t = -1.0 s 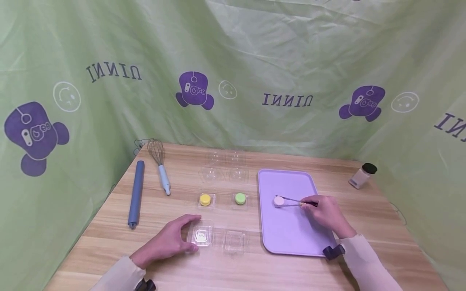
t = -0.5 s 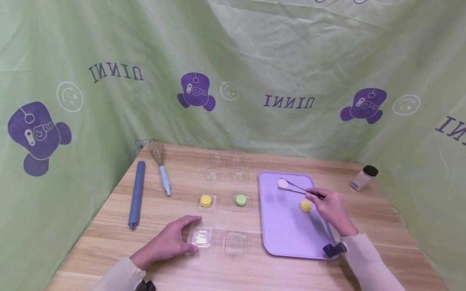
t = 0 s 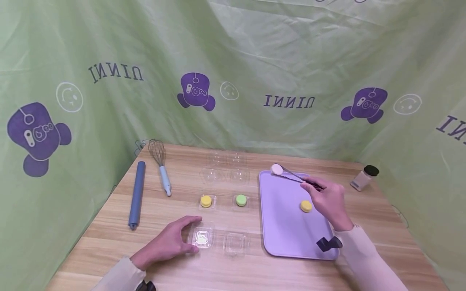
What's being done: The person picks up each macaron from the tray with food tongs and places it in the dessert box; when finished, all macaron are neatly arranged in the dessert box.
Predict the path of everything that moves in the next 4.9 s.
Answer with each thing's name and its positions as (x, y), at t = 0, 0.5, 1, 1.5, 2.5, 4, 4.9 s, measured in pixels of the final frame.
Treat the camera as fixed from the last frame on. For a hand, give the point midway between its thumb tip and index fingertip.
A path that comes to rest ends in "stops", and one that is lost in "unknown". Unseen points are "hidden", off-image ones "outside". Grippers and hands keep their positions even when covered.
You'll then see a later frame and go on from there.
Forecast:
metal food tongs: (299, 179) (278, 174) (255, 183) (235, 205) (220, 227) stops
pink macaron: (277, 169) (253, 167) (229, 180) (210, 207) (201, 234) stops
right hand: (304, 182) (281, 178) (258, 186) (239, 207) (224, 227) stops

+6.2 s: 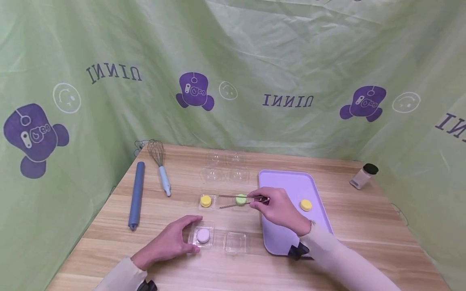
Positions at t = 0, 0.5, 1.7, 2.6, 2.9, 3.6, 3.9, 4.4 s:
metal food tongs: (244, 200) (258, 192) (269, 184) (291, 179) (307, 182) (323, 203) (326, 206) (326, 207)
left hand: (201, 235) (201, 226) (232, 239) stops
right hand: (249, 203) (262, 195) (274, 188) (296, 183) (314, 185) (331, 207) (332, 209) (333, 213)

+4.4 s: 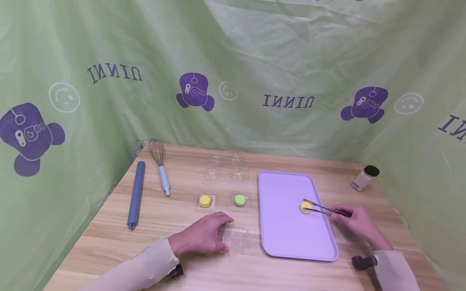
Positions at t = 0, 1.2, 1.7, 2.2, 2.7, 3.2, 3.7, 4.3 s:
metal food tongs: (326, 209) (322, 210) (322, 208) (325, 203) (322, 189) (303, 185) (274, 200) (257, 219)
yellow macaron: (306, 207) (304, 206) (304, 204) (306, 196) (304, 179) (280, 176) (250, 197) (236, 222)
right hand: (333, 215) (330, 215) (330, 213) (333, 206) (332, 194) (310, 188) (280, 202) (262, 221)

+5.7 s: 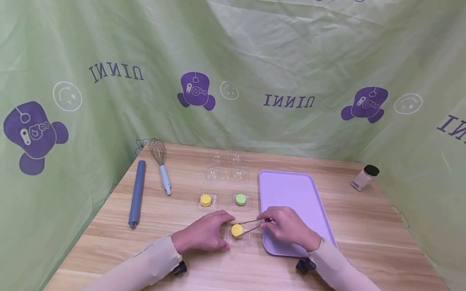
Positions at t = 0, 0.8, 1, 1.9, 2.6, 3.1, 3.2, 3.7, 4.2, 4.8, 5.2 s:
metal food tongs: (253, 225) (252, 224) (252, 224) (259, 219) (273, 188) (295, 174) (300, 171) (325, 166) (341, 170) (347, 179) (348, 185)
right hand: (261, 224) (261, 223) (261, 223) (265, 220) (277, 195) (299, 180) (304, 178) (327, 171) (343, 174) (352, 185) (350, 190)

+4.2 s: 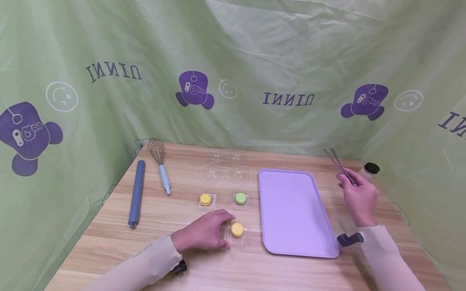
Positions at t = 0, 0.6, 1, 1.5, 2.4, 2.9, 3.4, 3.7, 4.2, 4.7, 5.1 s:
metal food tongs: (341, 168) (347, 177) (348, 184) (345, 189) (344, 195) (341, 200) stops
right hand: (343, 172) (352, 183) (350, 188) (351, 195) (350, 197) (353, 196) (355, 192) (357, 187) (356, 174) (338, 153) (318, 136)

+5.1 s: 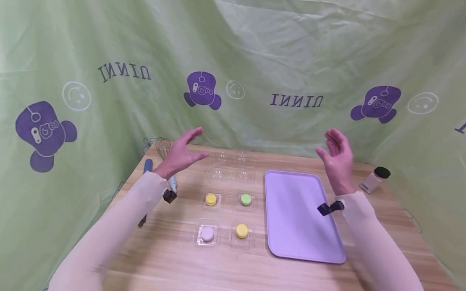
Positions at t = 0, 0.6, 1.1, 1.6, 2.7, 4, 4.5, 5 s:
clear plastic dessert box lid: (222, 158) (222, 158) (222, 158) (222, 158) (221, 155) (220, 143) (222, 143) (231, 156)
left hand: (205, 141) (211, 133) (214, 136) (214, 147) (217, 151) (215, 139) (219, 138) (230, 159)
right hand: (326, 138) (268, 126) (242, 132) (230, 143) (228, 148) (228, 139) (234, 136) (232, 149)

